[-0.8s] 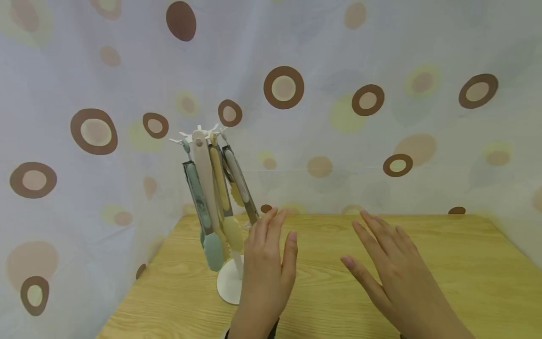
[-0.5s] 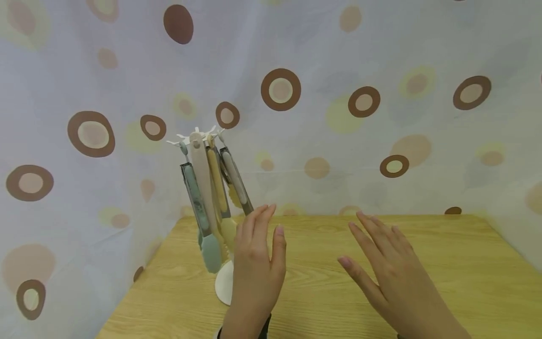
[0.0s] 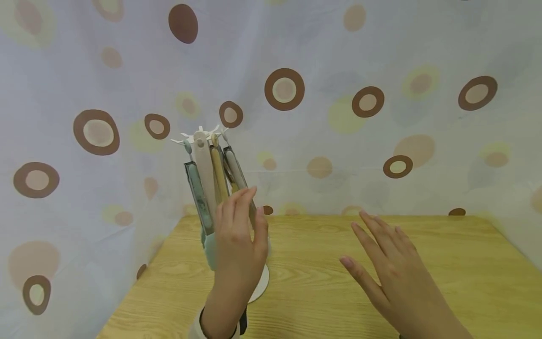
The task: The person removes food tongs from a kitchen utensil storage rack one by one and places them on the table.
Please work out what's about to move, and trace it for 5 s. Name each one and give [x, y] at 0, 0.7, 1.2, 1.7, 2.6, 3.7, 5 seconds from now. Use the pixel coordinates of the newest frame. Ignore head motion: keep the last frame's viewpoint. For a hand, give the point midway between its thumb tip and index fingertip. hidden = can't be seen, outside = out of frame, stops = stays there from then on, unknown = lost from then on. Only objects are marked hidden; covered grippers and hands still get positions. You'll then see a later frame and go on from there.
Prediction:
left hand: [265, 198] [216, 167] [192, 147] [194, 131] [207, 135] stops
right hand: [349, 241] [347, 242] [346, 242] [345, 241] [343, 242] [314, 228] [266, 201]

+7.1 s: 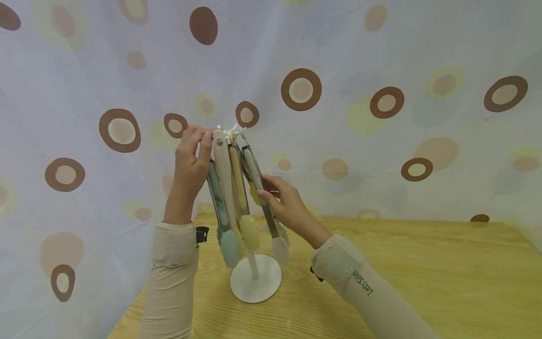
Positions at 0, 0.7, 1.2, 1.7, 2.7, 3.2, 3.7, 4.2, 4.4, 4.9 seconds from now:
steel tongs with white tips: [262, 196] [265, 195] [269, 193] [273, 193] [297, 189] [320, 190] [341, 192] [361, 200] [370, 204] [387, 208]
right hand: [266, 183] [268, 183] [272, 180] [277, 181] [301, 176] [322, 177] [343, 179] [361, 187] [370, 190] [387, 193]

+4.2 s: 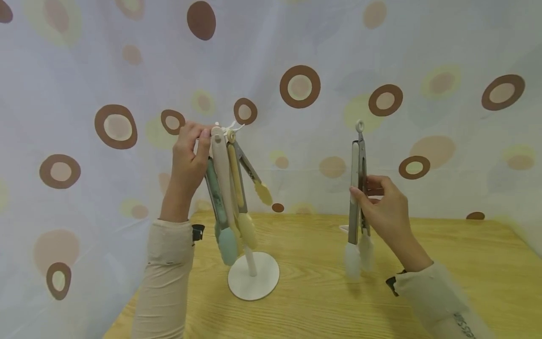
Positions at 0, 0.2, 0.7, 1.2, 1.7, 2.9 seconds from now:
steel tongs with white tips: [359, 198] [368, 202] [385, 206] [405, 214] [426, 223] [449, 255]
right hand: [359, 185] [368, 188] [385, 191] [405, 198] [423, 205] [438, 231]

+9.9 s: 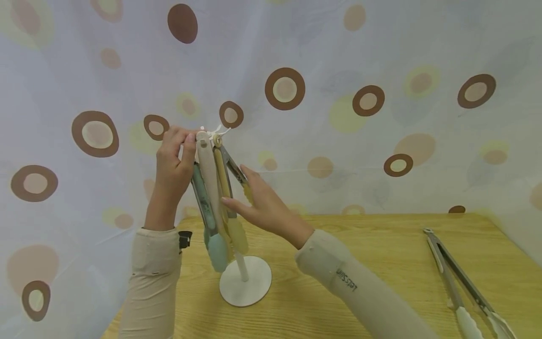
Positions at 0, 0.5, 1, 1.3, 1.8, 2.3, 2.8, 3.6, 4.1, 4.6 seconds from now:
steel tongs with yellow tips: [233, 187] [233, 189] [236, 189] [238, 188] [246, 182] [262, 181] [280, 183] [308, 187] [325, 192] [343, 199]
right hand: [241, 182] [239, 182] [242, 182] [244, 180] [250, 175] [266, 173] [284, 175] [308, 183] [325, 187] [343, 194]

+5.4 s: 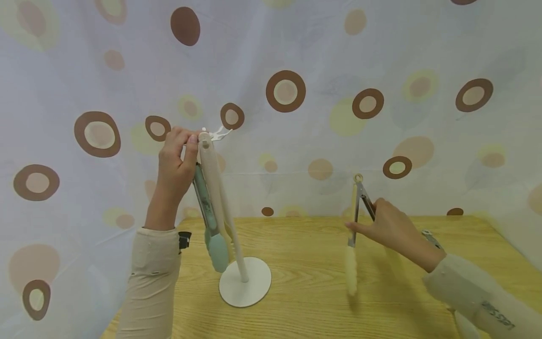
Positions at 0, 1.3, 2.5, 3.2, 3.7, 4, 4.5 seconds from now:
steel tongs with yellow tips: [365, 225] [387, 257] [386, 266] [383, 268] stops
right hand: [362, 218] [381, 244] [377, 259] [374, 263] stops

